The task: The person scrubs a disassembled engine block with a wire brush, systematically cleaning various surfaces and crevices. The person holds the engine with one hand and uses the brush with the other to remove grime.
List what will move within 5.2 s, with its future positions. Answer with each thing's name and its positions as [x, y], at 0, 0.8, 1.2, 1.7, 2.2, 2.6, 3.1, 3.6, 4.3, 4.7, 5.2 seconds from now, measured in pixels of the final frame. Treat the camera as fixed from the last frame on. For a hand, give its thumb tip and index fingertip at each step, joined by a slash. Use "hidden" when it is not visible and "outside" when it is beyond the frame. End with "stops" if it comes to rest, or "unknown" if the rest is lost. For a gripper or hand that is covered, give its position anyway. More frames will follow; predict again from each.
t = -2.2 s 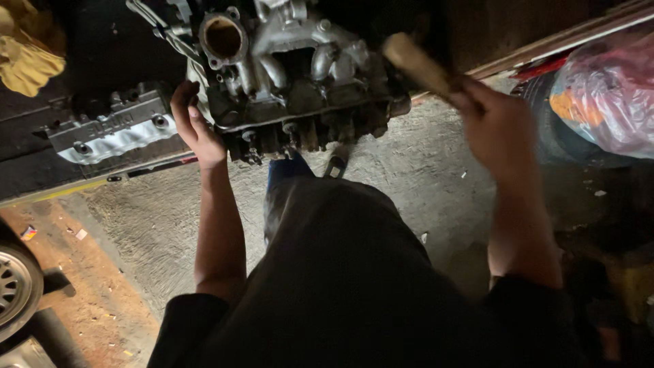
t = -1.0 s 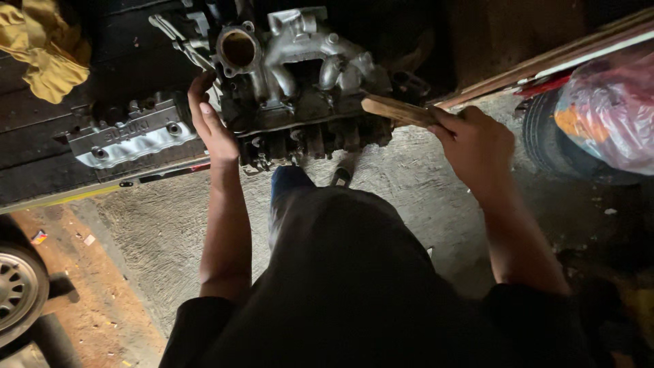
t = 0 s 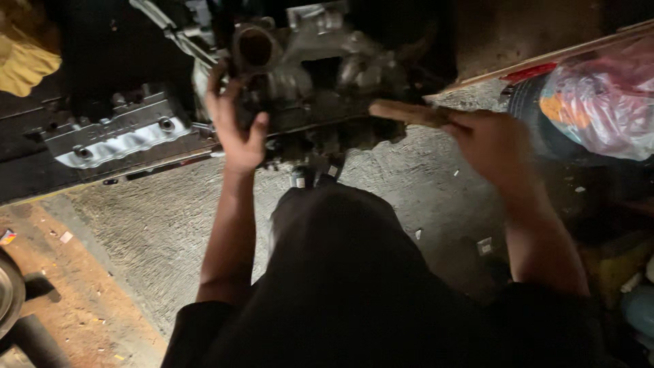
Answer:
wooden-handled wire brush: [411, 113] [396, 114] [452, 97] [406, 113] [407, 111] [424, 111] [425, 109] outside outside [384, 28] outside
left hand: [265, 111]/[245, 75] [272, 115]/[251, 68] [268, 113]/[245, 67] [269, 116]/[244, 70] [267, 117]/[241, 70] [269, 116]/[243, 72] [246, 115]/[226, 60] [269, 123]/[250, 69] [283, 153]/[253, 114] [283, 152]/[252, 108] [286, 156]/[257, 112]
right hand: [445, 130]/[447, 114] [421, 128]/[426, 117] [478, 130]/[489, 110] [441, 130]/[440, 122] [439, 133]/[446, 116] [454, 128]/[460, 109] [453, 133]/[458, 115] [491, 36]/[501, 18] [424, 3]/outside [420, 37]/[408, 29] outside

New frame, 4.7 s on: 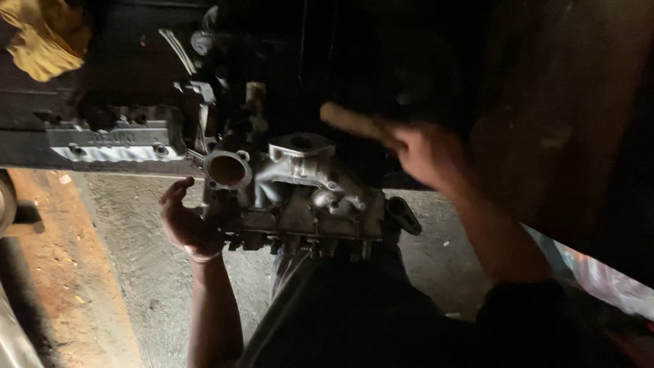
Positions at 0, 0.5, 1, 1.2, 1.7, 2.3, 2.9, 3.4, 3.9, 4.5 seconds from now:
wooden-handled wire brush: [359, 125] [389, 70] [378, 106] [386, 122] [382, 122] [397, 132] [390, 130] [358, 151] [347, 153] [329, 150]
left hand: [191, 245]/[182, 188] [193, 248]/[185, 194] [187, 258]/[182, 196] [187, 254]/[184, 197] [218, 212]/[189, 195] [188, 240]/[192, 193] [189, 243]/[195, 191] [181, 233]/[180, 175] [188, 190]/[174, 142] [231, 157]/[214, 123]
right hand: [389, 147]/[383, 133] [404, 104]/[411, 84] [401, 153]/[395, 121] [403, 158]/[404, 133] [400, 163]/[395, 134] [416, 170]/[411, 157] [410, 168]/[405, 158] [395, 171]/[389, 160] [378, 175]/[373, 168] [360, 177]/[355, 162]

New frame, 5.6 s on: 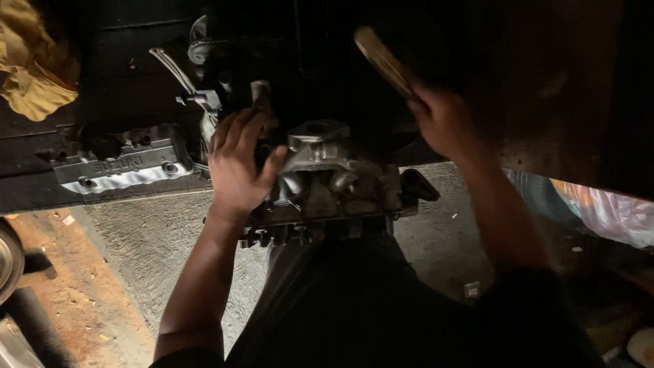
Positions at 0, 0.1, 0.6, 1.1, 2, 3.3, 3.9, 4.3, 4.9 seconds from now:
wooden-handled wire brush: [386, 64] [373, 61] [402, 72] [379, 123] [351, 99] [347, 48] [310, 87] [355, 94] [347, 97]
left hand: [284, 143]/[264, 115] [285, 143]/[264, 113] [292, 144]/[269, 113] [299, 144]/[273, 112] [284, 136]/[266, 112] [212, 138]/[219, 108] [211, 139]/[215, 104] [218, 140]/[217, 102] [222, 141]/[220, 105]
right hand: [410, 108]/[407, 89] [392, 101]/[388, 76] [423, 111]/[417, 90] [411, 147]/[402, 132] [396, 129]/[388, 114] [367, 91]/[366, 66] [365, 113]/[340, 90] [400, 121]/[378, 98] [384, 119]/[370, 97]

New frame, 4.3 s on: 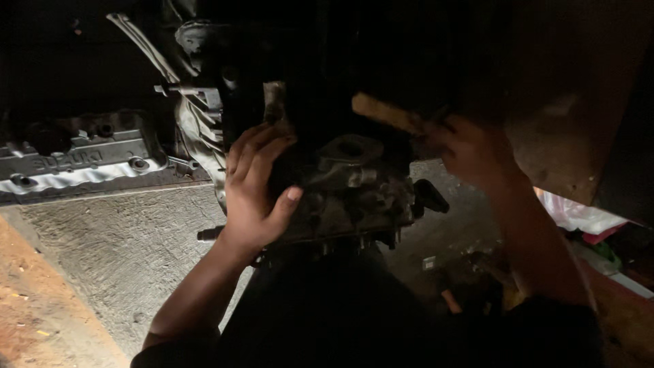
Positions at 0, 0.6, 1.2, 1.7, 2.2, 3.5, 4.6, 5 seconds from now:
wooden-handled wire brush: [390, 114] [383, 117] [395, 115] [403, 123] [419, 112] [481, 110] [482, 97] [320, 76]
left hand: [302, 185]/[286, 137] [302, 185]/[286, 139] [302, 179]/[284, 134] [305, 183]/[288, 138] [307, 182]/[288, 139] [348, 174]/[314, 141] [273, 187]/[260, 162] [281, 156]/[239, 133]
right hand: [434, 144]/[418, 123] [421, 142]/[410, 121] [431, 152]/[418, 120] [439, 152]/[429, 131] [460, 143]/[444, 117] [500, 149]/[488, 138] [506, 124]/[506, 99] [365, 103]/[346, 77]

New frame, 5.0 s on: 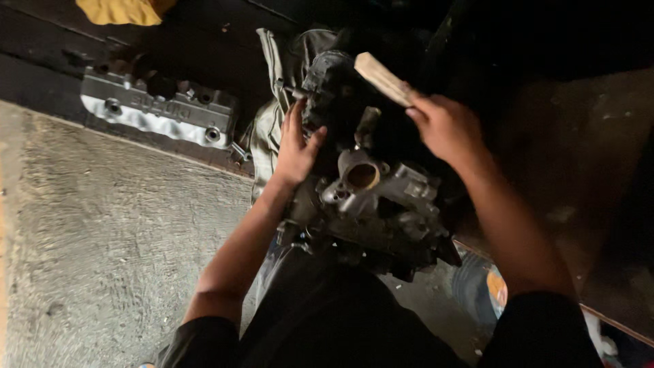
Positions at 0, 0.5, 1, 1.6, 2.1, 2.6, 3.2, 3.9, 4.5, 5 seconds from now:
wooden-handled wire brush: [386, 82] [400, 59] [417, 70] outside outside [358, 13] [437, 14] [392, 69] [446, 44] [423, 114]
left hand: [323, 131]/[300, 100] [319, 119]/[297, 86] [316, 105]/[297, 75] [289, 55]/[286, 47] [288, 12]/[289, 9] [285, 10]/[280, 17] [281, 5]/[275, 16] [281, 2]/[273, 5] [285, 10]/[274, 16] [274, 18]/[266, 9]
right hand: [408, 115]/[404, 90] [418, 101]/[415, 71] [436, 105]/[437, 81] outside [368, 8]/outside [367, 41]/[378, 34] [441, 71]/[455, 41] [424, 101]/[415, 82] [457, 93]/[466, 65] [432, 141]/[435, 135]

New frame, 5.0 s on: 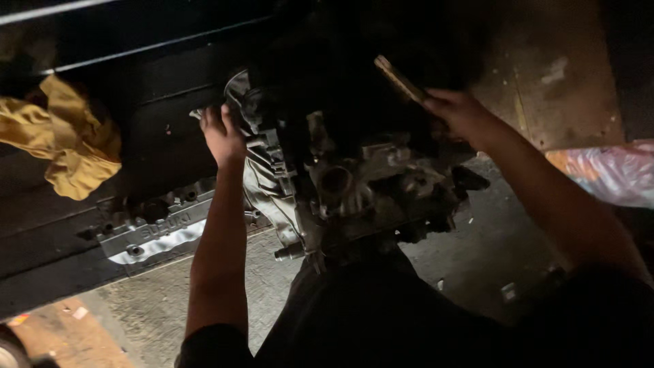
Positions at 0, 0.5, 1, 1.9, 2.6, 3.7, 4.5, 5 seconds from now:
wooden-handled wire brush: [403, 83] [447, 71] [387, 77] [385, 62] [374, 82] [439, 90] [450, 96] [446, 135]
left hand: [224, 103]/[212, 98] [330, 131]/[307, 107] [355, 151]/[332, 134] [337, 170]/[320, 154] [326, 170]/[316, 154] [326, 172]/[313, 156] [320, 153]/[310, 150] [316, 147]/[305, 142]
right hand: [429, 101]/[425, 90] [470, 95]/[465, 85] [424, 85]/[413, 72] [424, 68]/[411, 55] [420, 90]/[396, 71] [476, 107]/[463, 85] [473, 121]/[472, 103] [470, 160]/[469, 143]

